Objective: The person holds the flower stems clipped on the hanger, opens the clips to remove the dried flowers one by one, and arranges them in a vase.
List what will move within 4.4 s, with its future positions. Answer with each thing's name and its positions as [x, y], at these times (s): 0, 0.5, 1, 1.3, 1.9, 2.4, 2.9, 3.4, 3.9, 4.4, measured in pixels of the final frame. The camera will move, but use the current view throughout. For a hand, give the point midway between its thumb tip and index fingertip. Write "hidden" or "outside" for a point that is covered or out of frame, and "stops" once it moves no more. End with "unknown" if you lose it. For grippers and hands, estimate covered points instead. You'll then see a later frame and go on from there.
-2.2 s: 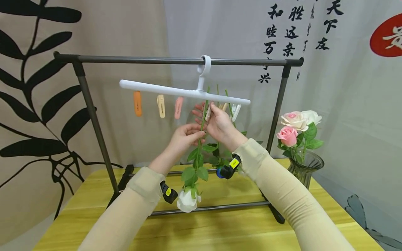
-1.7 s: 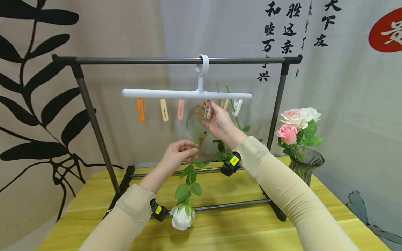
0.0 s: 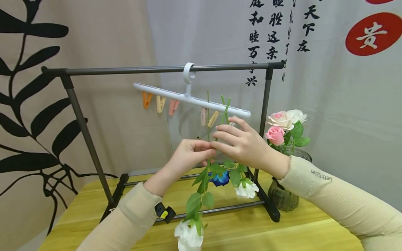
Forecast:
white rose with leafy stem: [201, 192] [215, 184] [233, 126] [303, 77] [318, 105] [317, 131] [317, 130] [309, 137] stops
blue rose with leafy stem: [217, 167] [217, 167] [216, 163] [214, 152] [206, 157] [208, 158] [205, 160] [203, 160] [207, 161] [212, 161]
left hand: [214, 151] [207, 143] [203, 124] [207, 122] [204, 125] [205, 125] [204, 125] [203, 126] [204, 128] [208, 135]
right hand: [211, 145] [235, 136] [281, 120] [298, 122] [297, 141] [296, 152] [304, 141] [299, 149] [317, 120] [222, 136]

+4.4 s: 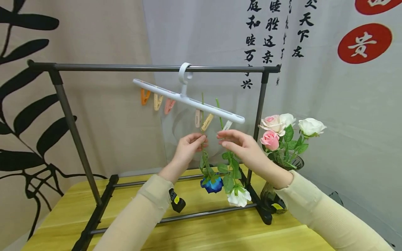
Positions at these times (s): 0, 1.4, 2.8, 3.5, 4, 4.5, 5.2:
blue rose with leafy stem: [207, 164] [209, 165] [192, 185] [186, 189] [191, 201] [197, 200] [213, 190]
left hand: [203, 136] [204, 142] [193, 164] [188, 170] [196, 180] [196, 164] [212, 134]
right hand: [218, 138] [200, 114] [198, 116] [193, 159] [195, 173] [208, 172] [239, 151]

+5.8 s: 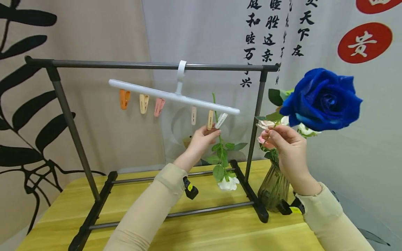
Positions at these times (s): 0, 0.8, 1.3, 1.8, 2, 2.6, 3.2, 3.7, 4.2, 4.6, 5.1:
blue rose with leafy stem: [303, 109] [318, 94] [310, 114] [300, 129] [306, 133] [321, 149] [307, 144] stops
white rose with leafy stem: [222, 155] [231, 155] [231, 157] [230, 160] [228, 161] [224, 165] [222, 166] [226, 167] [234, 169] [232, 167] [235, 171]
left hand: [215, 127] [221, 127] [220, 124] [219, 126] [218, 126] [217, 127] [217, 128] [217, 130] [219, 131] [222, 138] [226, 146]
right hand: [266, 130] [292, 129] [287, 142] [285, 149] [287, 154] [300, 161] [298, 159] [323, 148] [243, 139] [222, 119] [220, 117]

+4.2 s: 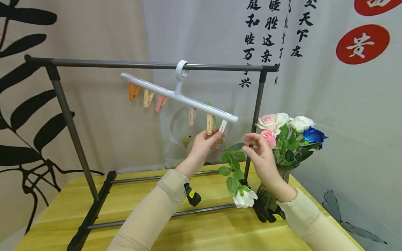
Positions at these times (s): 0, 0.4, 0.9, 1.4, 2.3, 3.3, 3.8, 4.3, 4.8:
white rose with leafy stem: [233, 167] [229, 165] [232, 171] [221, 187] [205, 181] [207, 194] [212, 194] [261, 169] [319, 131]
left hand: [218, 131] [221, 138] [225, 146] [221, 166] [204, 152] [208, 160] [211, 160] unknown
right hand: [242, 139] [221, 118] [219, 116] [223, 109] [221, 147] [203, 172] [209, 171] [235, 150] [262, 135]

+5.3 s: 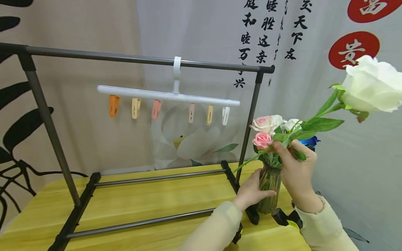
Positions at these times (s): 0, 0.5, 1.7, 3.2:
white rose with leafy stem: [323, 115] [338, 104] [294, 129] [284, 147]
right hand: [271, 146] [295, 127] [279, 154] [279, 160]

